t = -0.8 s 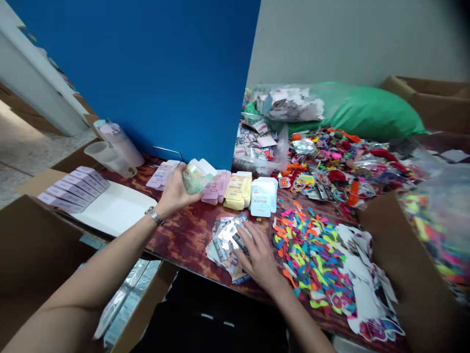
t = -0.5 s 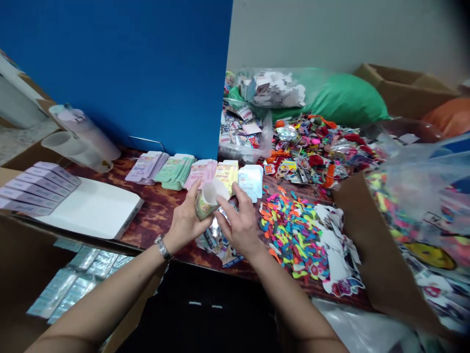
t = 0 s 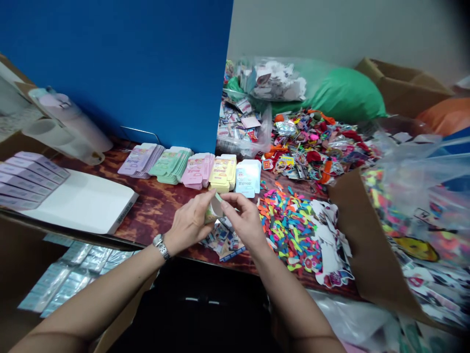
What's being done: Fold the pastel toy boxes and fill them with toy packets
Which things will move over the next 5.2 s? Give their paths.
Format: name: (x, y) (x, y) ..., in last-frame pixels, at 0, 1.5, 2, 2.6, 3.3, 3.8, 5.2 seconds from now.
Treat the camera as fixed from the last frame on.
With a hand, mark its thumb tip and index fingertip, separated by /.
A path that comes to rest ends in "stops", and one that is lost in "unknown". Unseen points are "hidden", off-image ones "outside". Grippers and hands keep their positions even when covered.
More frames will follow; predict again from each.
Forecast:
pastel green toy box: (213, 208) (213, 214) (217, 216) (228, 218) (234, 224) (234, 223) (253, 218)
dark printed card packet: hidden (231, 218) (243, 208) (233, 214) (238, 223) (238, 221) hidden
small blue toy: hidden hidden hidden hidden hidden (300, 213) (269, 216)
left hand: (212, 218)/(216, 191) (221, 232)/(216, 201) (224, 227)/(216, 205) (233, 231)/(229, 204) (234, 237)/(235, 208) (236, 237)/(234, 208) (255, 229)/(256, 206)
right hand: (222, 202)/(219, 197) (231, 224)/(239, 204) (265, 215)/(262, 203) (313, 224)/(309, 212) (316, 211)/(316, 205) (313, 212)/(311, 206) (269, 218)/(265, 217)

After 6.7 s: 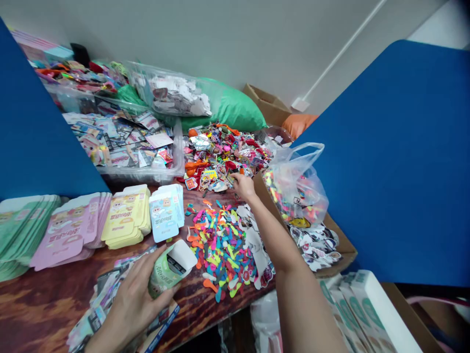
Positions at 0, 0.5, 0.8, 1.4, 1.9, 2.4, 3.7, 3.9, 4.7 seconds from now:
pastel green toy box: (170, 269) (172, 270) (170, 270) (171, 277) (171, 281) (171, 281) (147, 274) (137, 285) (132, 291)
clear packet with red toy: hidden hidden hidden hidden (216, 191) (211, 190) (144, 273) (148, 280) (140, 286)
left hand: (172, 280)/(165, 248) (174, 282)/(167, 248) (172, 282)/(165, 248) (173, 291)/(170, 253) (174, 293)/(168, 257) (173, 295)/(167, 257) (159, 286)/(143, 252) (156, 290)/(138, 253) (147, 299)/(130, 260)
right hand: (234, 180)/(230, 176) (226, 174)/(229, 170) (220, 186)/(224, 177) (224, 201)/(217, 197) (213, 196)/(217, 181) (214, 192)/(212, 191) (154, 266)/(145, 257) (153, 278)/(143, 270) (157, 277)/(149, 264)

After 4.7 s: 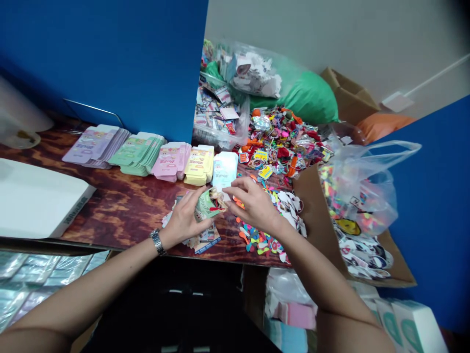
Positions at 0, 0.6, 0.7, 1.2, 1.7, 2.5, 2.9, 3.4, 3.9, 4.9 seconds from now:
pastel green toy box: (208, 204) (208, 208) (209, 209) (210, 210) (206, 209) (194, 209) (143, 207) hidden hidden (74, 217)
pastel green toy box: hidden hidden hidden hidden hidden (133, 150) (133, 150) (133, 150) (142, 157) (167, 173)
left hand: (213, 215)/(208, 187) (217, 218)/(209, 185) (217, 220)/(211, 185) (213, 220)/(211, 192) (210, 219)/(201, 183) (198, 220)/(187, 186) (154, 215)/(134, 183) (131, 167)/(103, 145) unknown
right hand: (227, 200)/(221, 192) (221, 218)/(218, 207) (221, 215)/(218, 205) (222, 208)/(218, 193) (216, 207)/(209, 200) (199, 217)/(206, 190) (184, 221)/(186, 195) (185, 219)/(181, 197) (187, 224)/(180, 205) (180, 192)/(181, 168)

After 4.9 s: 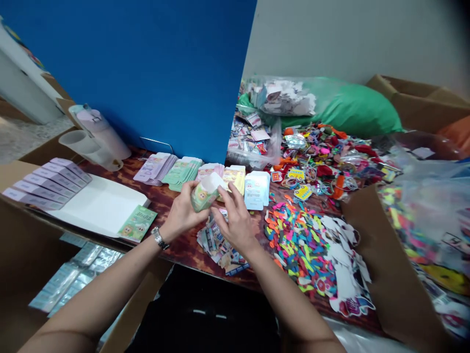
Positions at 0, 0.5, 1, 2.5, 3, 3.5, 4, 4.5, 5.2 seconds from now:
pastel green toy box: (206, 192) (221, 213) (219, 214) (212, 213) (209, 212) (205, 212) (217, 217) (229, 223) (239, 228)
blue printed card packet: hidden hidden hidden (230, 225) (232, 225) (244, 219) (234, 215) (234, 220) hidden
left hand: (210, 208)/(199, 185) (220, 223)/(222, 201) (220, 225)/(213, 190) (218, 238)/(216, 205) (216, 230)/(206, 207) (212, 225)/(200, 207) (220, 228)/(218, 205) (231, 234)/(230, 209) (242, 240)/(240, 212)
right hand: (216, 209)/(218, 188) (235, 204)/(227, 198) (229, 219)/(225, 200) (228, 230)/(230, 209) (238, 229)/(238, 214) (259, 220)/(259, 218) (247, 222)/(241, 214) (316, 215)/(312, 211) (315, 215)/(312, 220)

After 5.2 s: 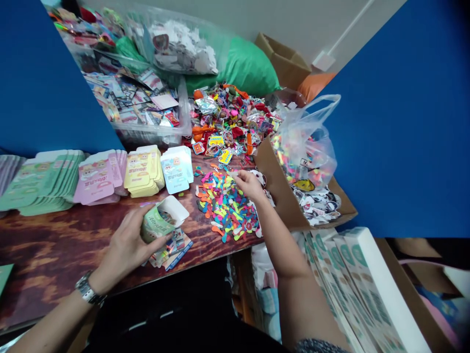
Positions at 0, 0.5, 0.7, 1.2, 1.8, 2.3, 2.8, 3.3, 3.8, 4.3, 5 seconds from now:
pastel green toy box: (161, 221) (192, 208) (188, 210) (187, 210) (187, 211) (186, 208) (185, 208) (165, 203) (176, 203) (176, 205) (174, 208)
small neon yellow toy: (228, 181) (201, 203) (198, 204) hidden hidden hidden hidden hidden hidden hidden hidden
small clear toy packet: hidden hidden hidden hidden hidden hidden hidden hidden hidden (218, 144) (176, 195)
left hand: (169, 231)/(158, 203) (193, 222)/(182, 198) (192, 222)/(182, 199) (194, 222)/(183, 198) (193, 223)/(184, 198) (186, 221)/(181, 195) (193, 219)/(183, 197) (178, 212)/(160, 189) (184, 214)/(171, 191) stops
right hand: (234, 175)/(234, 180) (206, 195)/(203, 194) (202, 204)/(191, 197) (207, 204)/(195, 204) (203, 202)/(193, 196) (196, 203)/(192, 197) (197, 203)/(191, 198) (225, 169)/(217, 165) (224, 155)/(218, 152) (221, 145)/(218, 144) (184, 196)/(180, 188)

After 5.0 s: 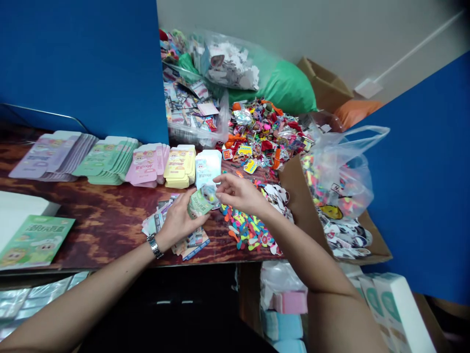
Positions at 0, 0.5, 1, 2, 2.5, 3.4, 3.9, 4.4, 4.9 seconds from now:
pastel green toy box: (201, 203) (191, 201) (189, 203) (192, 209) (192, 212) stops
small blue and white charm: (215, 202) (215, 202) (217, 190) hidden hidden hidden hidden hidden hidden
left hand: (208, 213)/(198, 188) (198, 214)/(183, 179) (192, 215)/(179, 182) (196, 222)/(188, 187) (196, 226)/(191, 191) (197, 228)/(195, 198) (194, 227)/(186, 190) (191, 224)/(187, 189) (192, 224)/(183, 189)
right hand: (217, 195)/(213, 186) (218, 197)/(216, 196) (217, 191)/(214, 191) (203, 214)/(198, 205) (212, 215)/(203, 208) (211, 215)/(201, 208) (201, 215)/(193, 212) (204, 209)/(194, 200) (199, 210)/(190, 206)

